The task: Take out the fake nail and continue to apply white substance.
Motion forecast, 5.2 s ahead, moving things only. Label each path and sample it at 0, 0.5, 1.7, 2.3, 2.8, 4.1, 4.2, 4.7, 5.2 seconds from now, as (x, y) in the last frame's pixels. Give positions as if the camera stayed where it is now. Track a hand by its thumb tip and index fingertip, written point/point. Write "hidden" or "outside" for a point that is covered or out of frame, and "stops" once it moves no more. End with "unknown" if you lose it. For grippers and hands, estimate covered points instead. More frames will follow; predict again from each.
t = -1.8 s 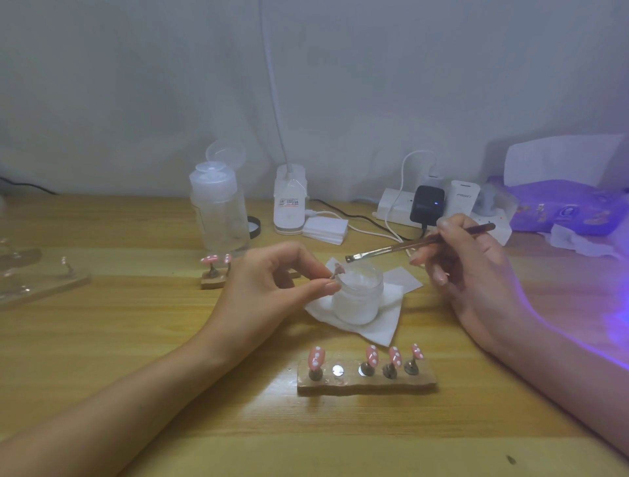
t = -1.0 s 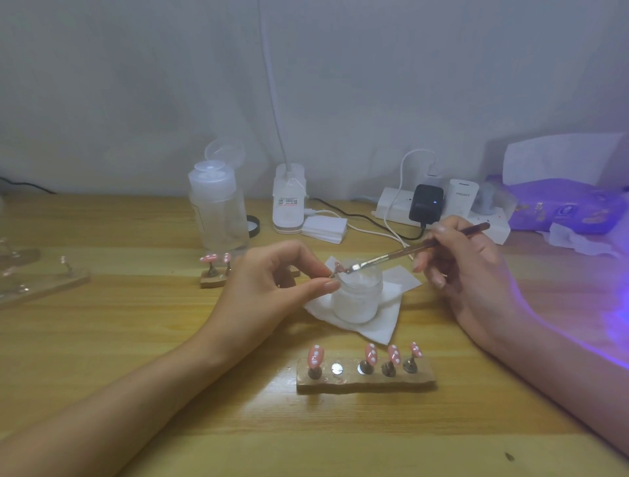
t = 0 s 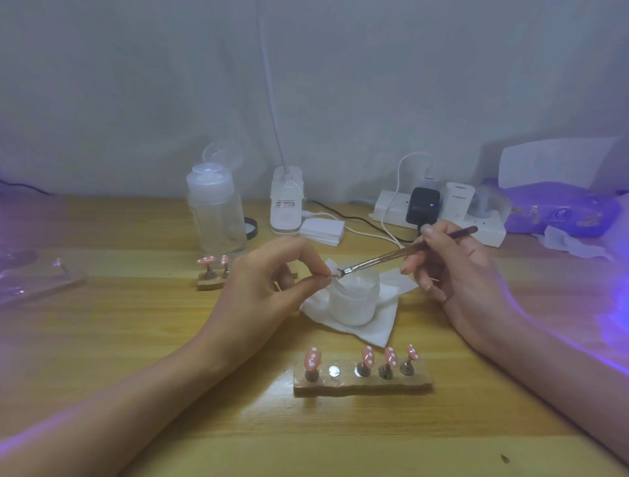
brown-handled nail brush: (408, 251) (405, 250) (413, 245) (409, 249) (409, 249) (415, 252) (442, 240) (403, 247) (426, 238)
right hand: (425, 223)/(429, 242) (427, 222)/(426, 243) (431, 221)/(432, 241) (432, 222)/(429, 242) (428, 222)/(429, 242) (430, 224)/(433, 244) (458, 210)/(457, 232) (394, 226)/(396, 251) (437, 203)/(440, 230)

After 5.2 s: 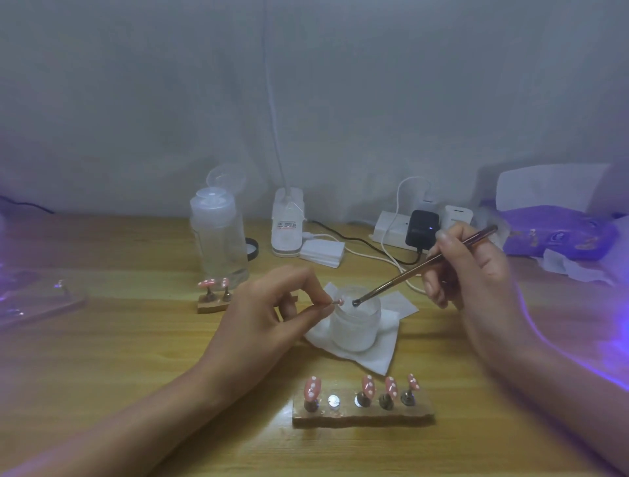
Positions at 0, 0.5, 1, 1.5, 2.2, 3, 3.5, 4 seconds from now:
brown-handled nail brush: (426, 265) (422, 271) (408, 277) stops
right hand: (437, 230)/(440, 257) (448, 244)/(437, 263) (427, 255)/(429, 274) (432, 250)/(432, 270) (434, 252)/(433, 268) (431, 253)/(429, 268) stops

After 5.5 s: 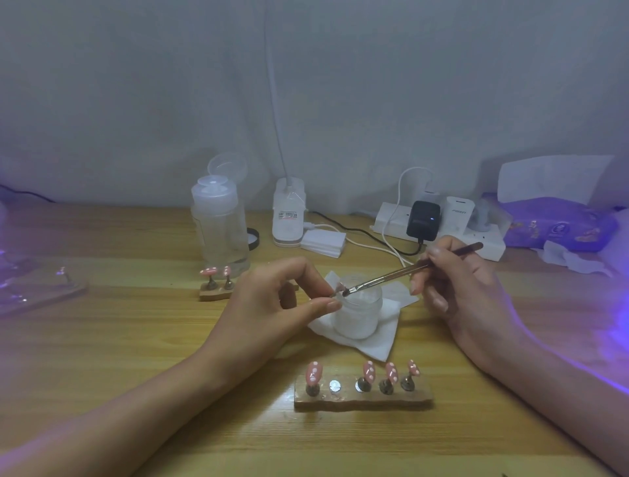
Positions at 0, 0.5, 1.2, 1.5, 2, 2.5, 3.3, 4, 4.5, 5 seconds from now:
brown-handled nail brush: (413, 269) (412, 268) (414, 262) (410, 266) (416, 262) (417, 261) (417, 264) (453, 255) (480, 263) (414, 265)
right hand: (429, 242)/(431, 260) (430, 241)/(430, 260) (434, 239)/(432, 257) (432, 240)/(428, 258) (435, 239)/(434, 256) (437, 237)/(439, 255) (435, 241)/(438, 257) (472, 225)/(473, 248) (487, 252)/(494, 239) (440, 238)/(442, 261)

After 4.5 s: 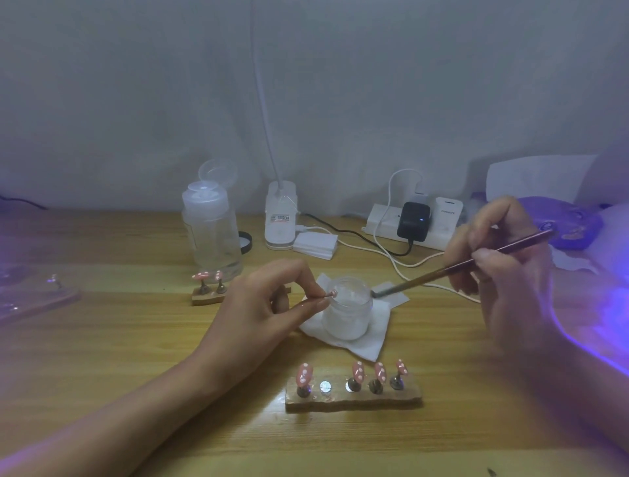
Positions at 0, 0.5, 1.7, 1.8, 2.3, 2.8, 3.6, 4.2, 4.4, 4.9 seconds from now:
brown-handled nail brush: (462, 265) (401, 267) (412, 267) (416, 266) (409, 271) (409, 272) (397, 261) (418, 263) (415, 265) (404, 269)
pink fake nail on metal stand: (330, 295) (331, 294) (327, 289) (311, 248) (342, 384) (327, 378) stops
pink fake nail on metal stand: (356, 376) (356, 376) (356, 376) (356, 376) (356, 376) (356, 376) (313, 273) (324, 276) (327, 284) (330, 292)
left hand: (330, 301)/(319, 300) (330, 301)/(320, 301) (324, 298)/(317, 296) (308, 250)/(304, 248) (349, 393)/(346, 386) (343, 394)/(346, 381) (321, 285)/(313, 283) (316, 282)/(316, 279) (322, 290)/(319, 289) (322, 299)/(319, 300)
right hand: (469, 254)/(474, 242) (425, 241)/(427, 263) (428, 241)/(436, 261) (430, 242)/(439, 263) (423, 246)/(425, 263) (425, 245)/(427, 262) (387, 238)/(401, 260) (434, 236)/(439, 255) (434, 238)/(431, 259) (419, 243)/(427, 263)

